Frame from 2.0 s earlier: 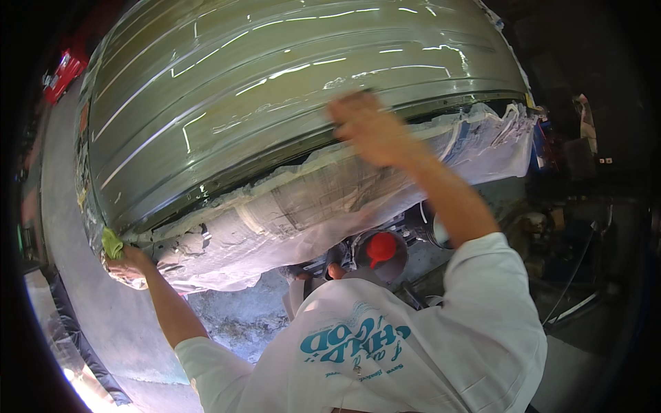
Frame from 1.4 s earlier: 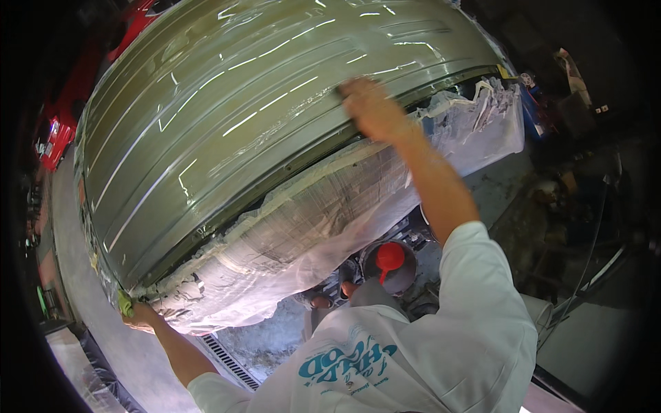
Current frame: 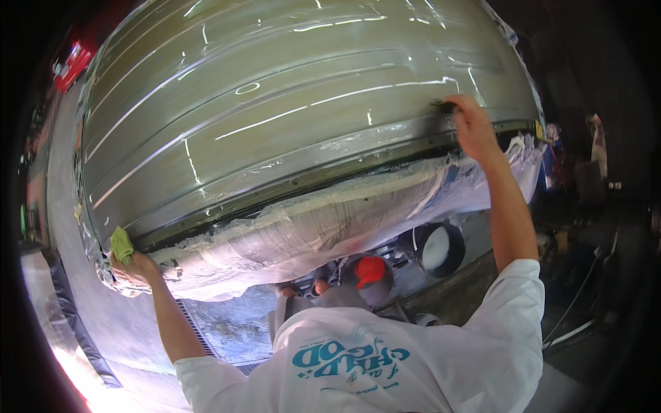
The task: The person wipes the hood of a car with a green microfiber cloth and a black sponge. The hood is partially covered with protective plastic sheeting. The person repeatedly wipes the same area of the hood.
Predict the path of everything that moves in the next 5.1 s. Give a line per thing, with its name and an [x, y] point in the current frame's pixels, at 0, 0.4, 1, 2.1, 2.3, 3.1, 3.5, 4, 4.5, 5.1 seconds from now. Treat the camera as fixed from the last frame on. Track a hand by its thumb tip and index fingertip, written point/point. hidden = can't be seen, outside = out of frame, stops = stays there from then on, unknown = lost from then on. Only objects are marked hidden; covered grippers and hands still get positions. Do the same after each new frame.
green microfiber cloth: [122, 246] [121, 246] [121, 252] [126, 252] [122, 245] [132, 271] [113, 271] [118, 246] [119, 248] [116, 251]
black sponge pad: [445, 106] [409, 92] [425, 105] [259, 143] [159, 174] [133, 207] [147, 195] [108, 214] [178, 139] [161, 149]
left hand: [127, 252]/[111, 252] [125, 250]/[111, 252] [127, 256]/[111, 256] [130, 255]/[116, 259] [128, 246]/[113, 250] [137, 276]/[125, 274] [121, 269]/[110, 276] [130, 254]/[108, 254] stops
right hand: [450, 111]/[441, 99] [413, 100]/[408, 85] [415, 114]/[415, 107] [248, 170]/[245, 170] [156, 200]/[156, 202] [138, 215]/[136, 209] [151, 202]/[150, 193] [111, 215]/[110, 208] [177, 144]/[175, 140] [161, 148]/[160, 146]

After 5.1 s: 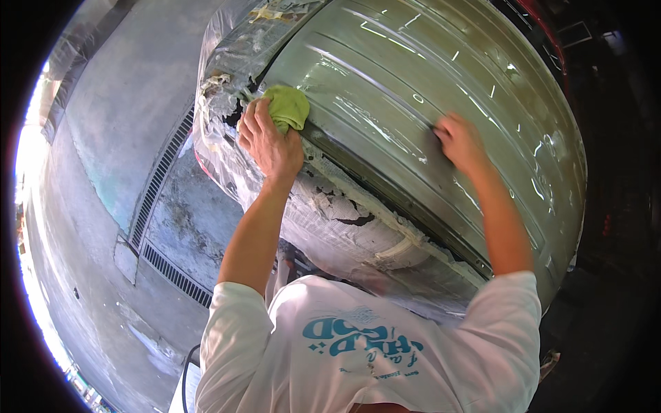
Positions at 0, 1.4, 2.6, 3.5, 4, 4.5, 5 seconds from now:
green microfiber cloth: [286, 108] [298, 109] [305, 110] [295, 113] [293, 116] [272, 103] [288, 107]
black sponge pad: [438, 132] [338, 54] [326, 42] [350, 47] [465, 143] [477, 148] [413, 85]
left hand: [287, 128]/[268, 97] [300, 134]/[281, 98] [304, 134]/[284, 98] [293, 133]/[276, 101] [290, 133]/[273, 104] [273, 121]/[257, 95] [287, 124]/[271, 96]
right hand: [439, 132]/[440, 130] [342, 58]/[348, 54] [329, 43]/[333, 34] [323, 36]/[325, 34] [447, 125]/[446, 125] [465, 141]/[463, 139] [376, 100]/[379, 79]

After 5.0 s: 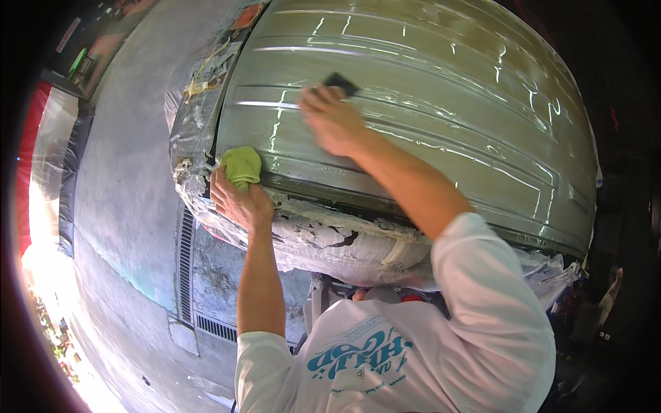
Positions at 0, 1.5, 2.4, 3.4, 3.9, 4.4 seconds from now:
black sponge pad: [339, 88] [427, 126] [359, 102] [257, 83] [368, 102] [255, 101]
right hand: [312, 120]/[306, 99] [422, 145]/[417, 118] [358, 131]/[344, 104] [257, 112]/[250, 91] [371, 125]/[349, 100] [244, 123]/[243, 99]

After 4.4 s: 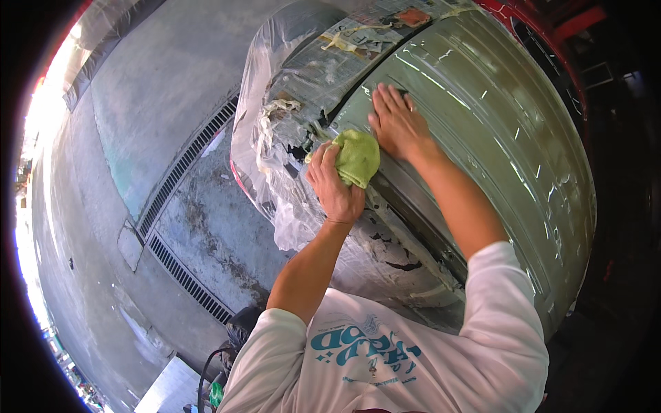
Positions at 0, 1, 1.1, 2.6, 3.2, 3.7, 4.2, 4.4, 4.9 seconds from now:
green microfiber cloth: [355, 157] [351, 166] [354, 166] [342, 143] [346, 139] [343, 137] [343, 139] [341, 135] [335, 139]
black sponge pad: [395, 99] [476, 188] [481, 196] [505, 222] [500, 222] [522, 239] [500, 248] [492, 223] [470, 208]
left hand: [360, 171]/[337, 144] [359, 184]/[330, 151] [360, 184]/[332, 151] [343, 151]/[326, 131] [343, 151]/[328, 127] [341, 153]/[328, 127] [341, 153]/[327, 127] [339, 147]/[325, 124] [339, 147]/[322, 125]
right hand: [374, 110]/[382, 88] [463, 200]/[470, 178] [463, 202]/[468, 179] [494, 239]/[492, 219] [499, 226]/[516, 205] [521, 240]/[524, 232] [499, 257]/[504, 240] [492, 238]/[495, 219] [474, 212]/[474, 203]

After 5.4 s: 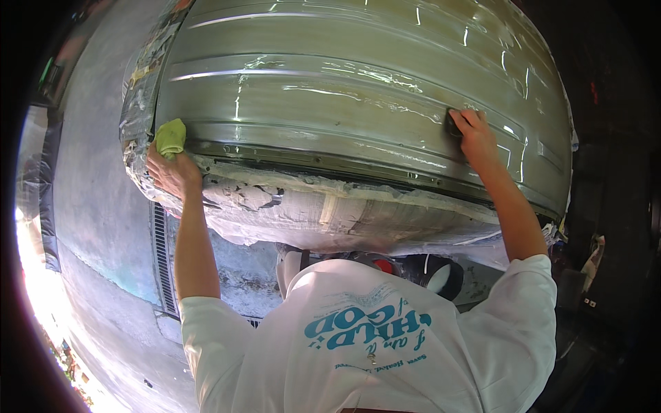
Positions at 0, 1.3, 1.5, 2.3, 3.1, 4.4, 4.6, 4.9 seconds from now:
green microfiber cloth: [170, 137] [172, 138] [178, 138] [176, 143] [175, 141] [179, 128] [182, 128] [199, 120]
black sponge pad: [456, 122] [440, 130] [410, 125] [266, 101] [195, 77] [446, 179] [480, 141] [346, 71]
left hand: [174, 144]/[154, 141] [177, 145]/[156, 141] [181, 144]/[160, 139] [183, 150]/[159, 144] [183, 147]/[157, 145] [181, 139]/[159, 132] [191, 138]/[168, 127] [204, 133]/[182, 119]
right hand: [459, 129]/[445, 109] [416, 146]/[411, 118] [384, 159]/[383, 116] [262, 153]/[247, 105] [184, 117]/[179, 84] [467, 176]/[465, 166] [475, 143]/[477, 131] [335, 79]/[350, 60]

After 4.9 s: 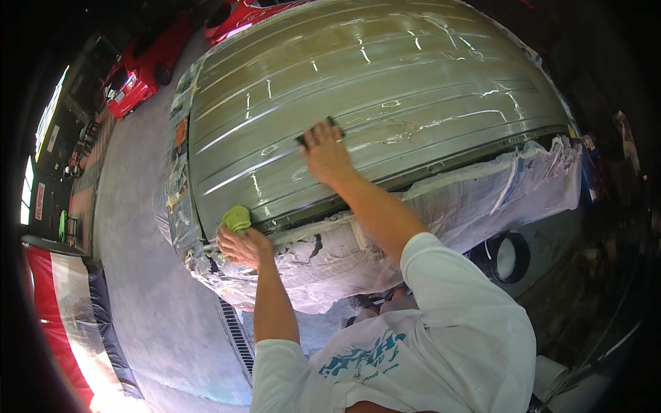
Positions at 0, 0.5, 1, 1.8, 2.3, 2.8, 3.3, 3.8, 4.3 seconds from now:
green microfiber cloth: [237, 219] [234, 220] [232, 224] [234, 226] [235, 227] [227, 233] stops
black sponge pad: [319, 134] [343, 126] [372, 120] [423, 88] [417, 100] [407, 115] [474, 97] [463, 102] [495, 99]
left hand: [245, 228]/[223, 223] [239, 226]/[220, 223] [237, 230]/[218, 229] [236, 231]/[219, 233] [238, 233]/[219, 233] [231, 236]/[214, 233] [226, 233]/[212, 234] stops
right hand: [315, 145]/[317, 125] [348, 132]/[349, 117] [390, 120]/[393, 106] [414, 96]/[416, 90] [407, 110]/[408, 101] [404, 129]/[403, 117] [466, 104]/[469, 97] [467, 104]/[472, 98] [479, 102]/[482, 100]

